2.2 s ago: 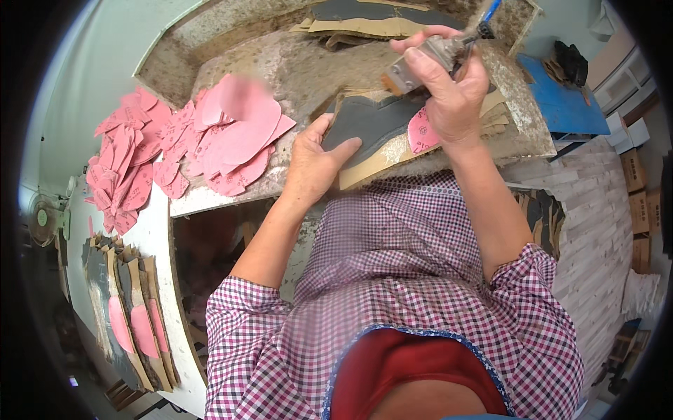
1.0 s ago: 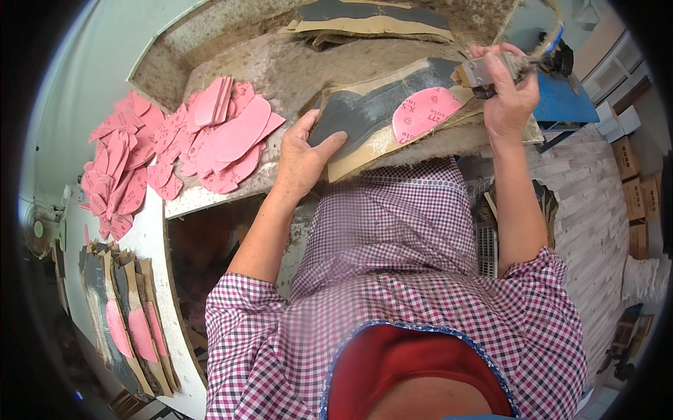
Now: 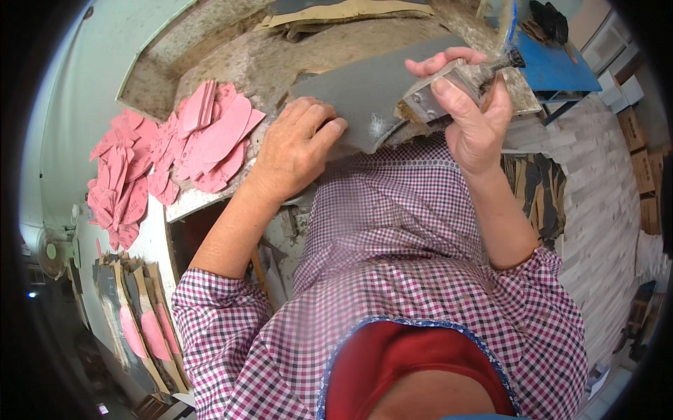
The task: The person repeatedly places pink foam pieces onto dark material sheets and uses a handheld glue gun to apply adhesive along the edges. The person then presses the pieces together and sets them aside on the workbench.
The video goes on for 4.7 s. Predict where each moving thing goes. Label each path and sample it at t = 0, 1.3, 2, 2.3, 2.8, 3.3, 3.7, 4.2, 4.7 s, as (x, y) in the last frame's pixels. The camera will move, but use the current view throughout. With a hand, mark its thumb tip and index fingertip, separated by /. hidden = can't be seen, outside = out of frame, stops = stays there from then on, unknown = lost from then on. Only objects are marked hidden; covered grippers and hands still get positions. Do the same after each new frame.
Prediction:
metal glue spray gun: (442, 92) (508, 54) (462, 71) (466, 87) (474, 76) (475, 78) (483, 80) (480, 88) (472, 91)
dark sheet with printed pink piece: (384, 94) (402, 89) (361, 55) (278, 61) (157, 314) (149, 295) (130, 286) (129, 292) (129, 292)
stack of glued sheets: (154, 328) (154, 328) (154, 328) (154, 328) (154, 328) (141, 299) (125, 291) hidden hidden
small bunch of pink foam pieces: (197, 108) (197, 108) (197, 108) (197, 108) (197, 108) (197, 108) (197, 108) (197, 108) (212, 86)
left hand: (322, 133)/(338, 122) (313, 140)/(336, 113) (317, 83)/(304, 81) (228, 98)/(218, 74) (175, 351)/(170, 349) (160, 318)/(171, 334) (139, 315)/(147, 330) (135, 285)/(126, 286) (229, 95)/(205, 101)
right hand: (445, 83)/(452, 54) (519, 35)/(522, 30) (487, 56)/(464, 38) (484, 71)/(469, 64) (488, 58)/(474, 55) (490, 61)/(474, 55) (498, 65)/(484, 58) (499, 72)/(485, 65) (468, 86)/(472, 69)

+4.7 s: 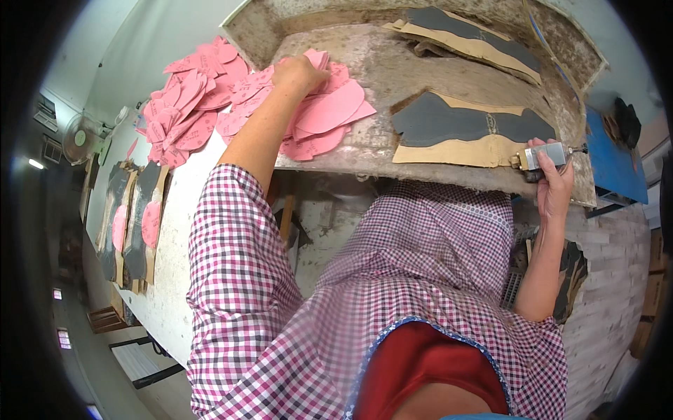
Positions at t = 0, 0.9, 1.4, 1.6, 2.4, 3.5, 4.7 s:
metal glue spray gun: (544, 159) (567, 149) (544, 150) (539, 143) (560, 157) (531, 148) (547, 101)
dark sheet with tan edges: (473, 129) (473, 129) (473, 129) (473, 129) (473, 129) (458, 130) (461, 131)
small bunch of pink foam pieces: (316, 61) (353, 100) (355, 99) (356, 98) (341, 112) stops
pink half-round foam piece: hidden (353, 96) (348, 93) (345, 91) (496, 149) (482, 147) (498, 150)
left hand: (331, 76)/(302, 71) (347, 117)/(324, 90) (343, 110)/(321, 83) (345, 110)/(319, 86) (492, 141)/(485, 133) (418, 109)/(406, 93) (422, 129)/(418, 106)
right hand: (543, 153)/(549, 139) (580, 144)/(582, 124) (533, 147)/(553, 130) (532, 140)/(548, 124) (578, 151)/(572, 147) (523, 143)/(540, 128) (533, 92)/(548, 86)

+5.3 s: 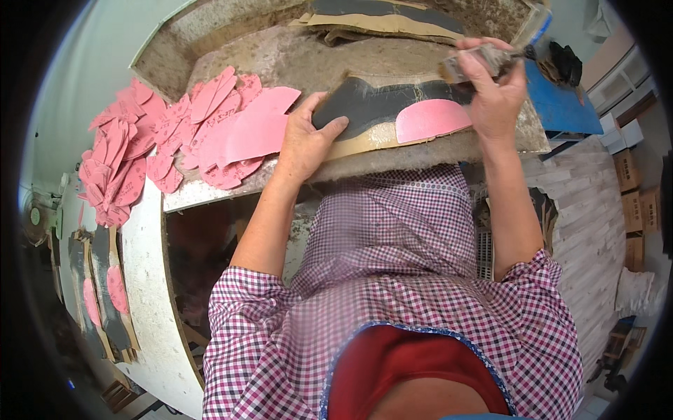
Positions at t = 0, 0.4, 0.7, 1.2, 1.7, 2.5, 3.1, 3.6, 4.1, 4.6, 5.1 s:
metal glue spray gun: (478, 63) (464, 76) (495, 89) (559, 109) (481, 126) (468, 87) (523, 109) (527, 109) (534, 111) (514, 119) (516, 113)
dark sheet with tan edges: (387, 113) (386, 111) (392, 111) (465, 44) (425, 122) (418, 130) (439, 108) (104, 196) (114, 313) stops
stack of dark and tan sheets: (381, 23) (381, 23) (381, 23) (381, 23) (381, 23) (381, 23) (381, 23) (381, 23) (381, 23) (381, 23) (390, 11)
pink half-round foam piece: (432, 120) (427, 119) (431, 119) (476, 55) hidden hidden hidden (119, 191) (124, 317) stops
left hand: (347, 121)/(340, 100) (345, 119)/(336, 99) (344, 118)/(335, 98) (391, 44)/(414, 16) (347, 146)/(375, 131) (353, 159)/(371, 150) (342, 126)/(363, 104) (108, 244)/(102, 235) (106, 305)/(92, 305) (279, 6)/(274, 30) outside/(317, 8)
right hand: (464, 56)/(481, 45) (452, 69)/(469, 54) (487, 79)/(503, 68) (575, 104)/(578, 87) (480, 118)/(489, 97) (455, 83)/(468, 65) (543, 108)/(534, 93) (538, 98)/(527, 91) (549, 105)/(540, 95) (531, 106)/(524, 100) (534, 103)/(527, 94)

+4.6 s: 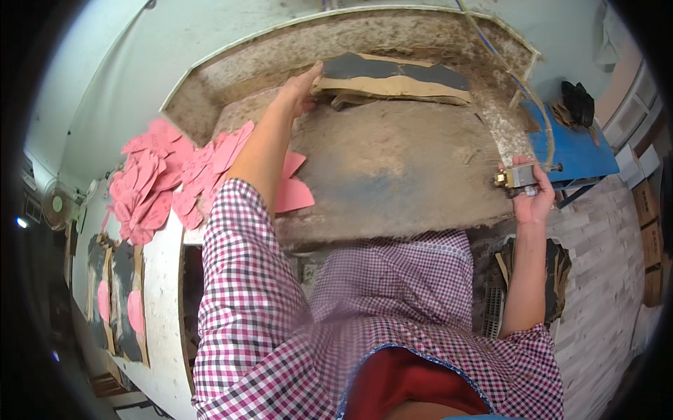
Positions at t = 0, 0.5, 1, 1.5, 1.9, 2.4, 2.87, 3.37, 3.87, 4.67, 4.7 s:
metal glue spray gun: (519, 177) (520, 173) (530, 170) (575, 222) (533, 183) (517, 184) (547, 179) (549, 189) (539, 192) (554, 187) (552, 187)
stack of dark and tan sheets: (391, 84) (413, 78) (485, 60) (466, 178) (444, 180) stops
dark sheet with tan edges: (391, 76) (414, 71) (480, 52) (465, 167) (491, 153) stops
pink half-round foam piece: hidden hidden hidden hidden hidden (297, 179) (281, 163) (477, 183) (472, 181) (486, 179) (486, 179)
pink half-round foam piece: hidden hidden hidden (278, 180) (278, 180) (296, 174) (275, 157) (474, 180) (471, 177) (485, 168) (489, 161)
left hand: (318, 64)/(311, 84) (352, 62)/(350, 69) (443, 11)/(432, 3) (374, 170)/(363, 160) (330, 178)/(330, 177) (284, 191)/(271, 159) (254, 157)/(253, 153) (464, 173)/(459, 167) (451, 166)/(449, 154) (468, 172)/(467, 158) (468, 168)/(467, 156)
right hand: (535, 165)/(529, 159) (537, 162)/(531, 154) (549, 167)/(544, 156) (589, 243)/(597, 199) (523, 187)/(545, 161) (510, 185)/(530, 160) (565, 176)/(560, 162) (570, 187)/(563, 171) (561, 190)/(554, 174) (548, 180)/(561, 170) (546, 179)/(560, 170)

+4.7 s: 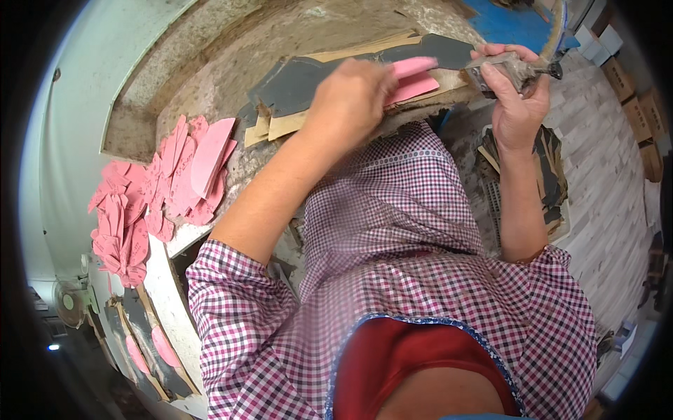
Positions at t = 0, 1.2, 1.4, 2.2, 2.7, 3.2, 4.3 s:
metal glue spray gun: (503, 73) (477, 31) (458, 17) (447, 17) (395, 46) (505, 46) (513, 58)
dark sheet with tan edges: (387, 55) (359, 78) (356, 77) (337, 85) (334, 87) (340, 42) (371, 77)
pink half-round foam piece: (412, 89) (393, 94) (392, 93) (388, 92) (379, 97) (383, 64) hidden
pink half-round foam piece: (412, 67) (273, 126) (278, 130) (288, 150) (288, 146) (283, 113) (312, 170)
left hand: (387, 84)/(384, 71) (285, 90)/(274, 79) (294, 94)/(294, 97) (302, 110)/(301, 91) (299, 108)/(296, 89) (278, 57)/(283, 30) (287, 128)/(312, 108)
right hand: (491, 66)/(506, 51) (468, 23)/(483, 8) (441, 11)/outside (433, 13)/outside (387, 40)/(404, 13) (519, 38)/(529, 15) (500, 47)/(514, 35)

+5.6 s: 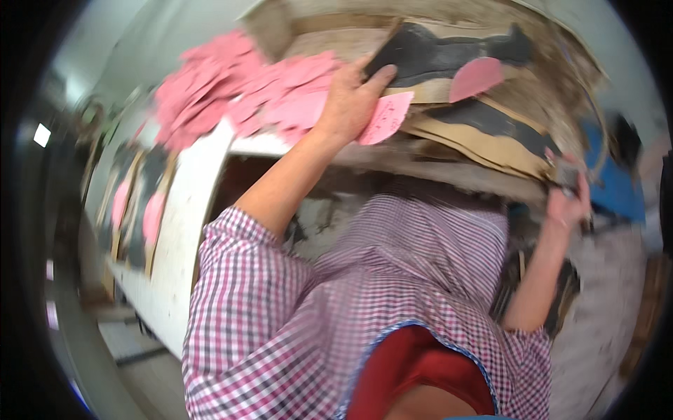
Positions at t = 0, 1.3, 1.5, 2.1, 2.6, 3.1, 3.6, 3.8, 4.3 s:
metal glue spray gun: (566, 175) (588, 171) (589, 173) (588, 187) (584, 179) (584, 183) (586, 161) (557, 133) (599, 177)
dark sheet with tan edges: (447, 63) (213, 185) stops
dark sheet with tan edges: (489, 128) (489, 128) (489, 128) (489, 128) (489, 128) (489, 128) (515, 121) (512, 115) (532, 126)
pink half-round foam piece: (476, 79) (215, 200) stops
pink half-round foam piece: (386, 118) (430, 234) (411, 250) (473, 183) (530, 146) (528, 155) (526, 148) (513, 150) (532, 152)
left hand: (394, 74)/(395, 64) (433, 239)/(437, 237) (414, 248)/(413, 249) (465, 182)/(466, 167) (535, 139)/(530, 129) (525, 141)/(526, 111) (470, 94)/(457, 70) (475, 92)/(460, 77) (492, 91)/(477, 66)
right hand: (580, 175)/(573, 155) (592, 167)/(606, 156) (580, 164)/(597, 157) (605, 189)/(603, 182) (602, 180)/(599, 172) (599, 183)/(597, 174) (580, 153)/(594, 148) (549, 129)/(568, 114) (599, 169)/(610, 162)

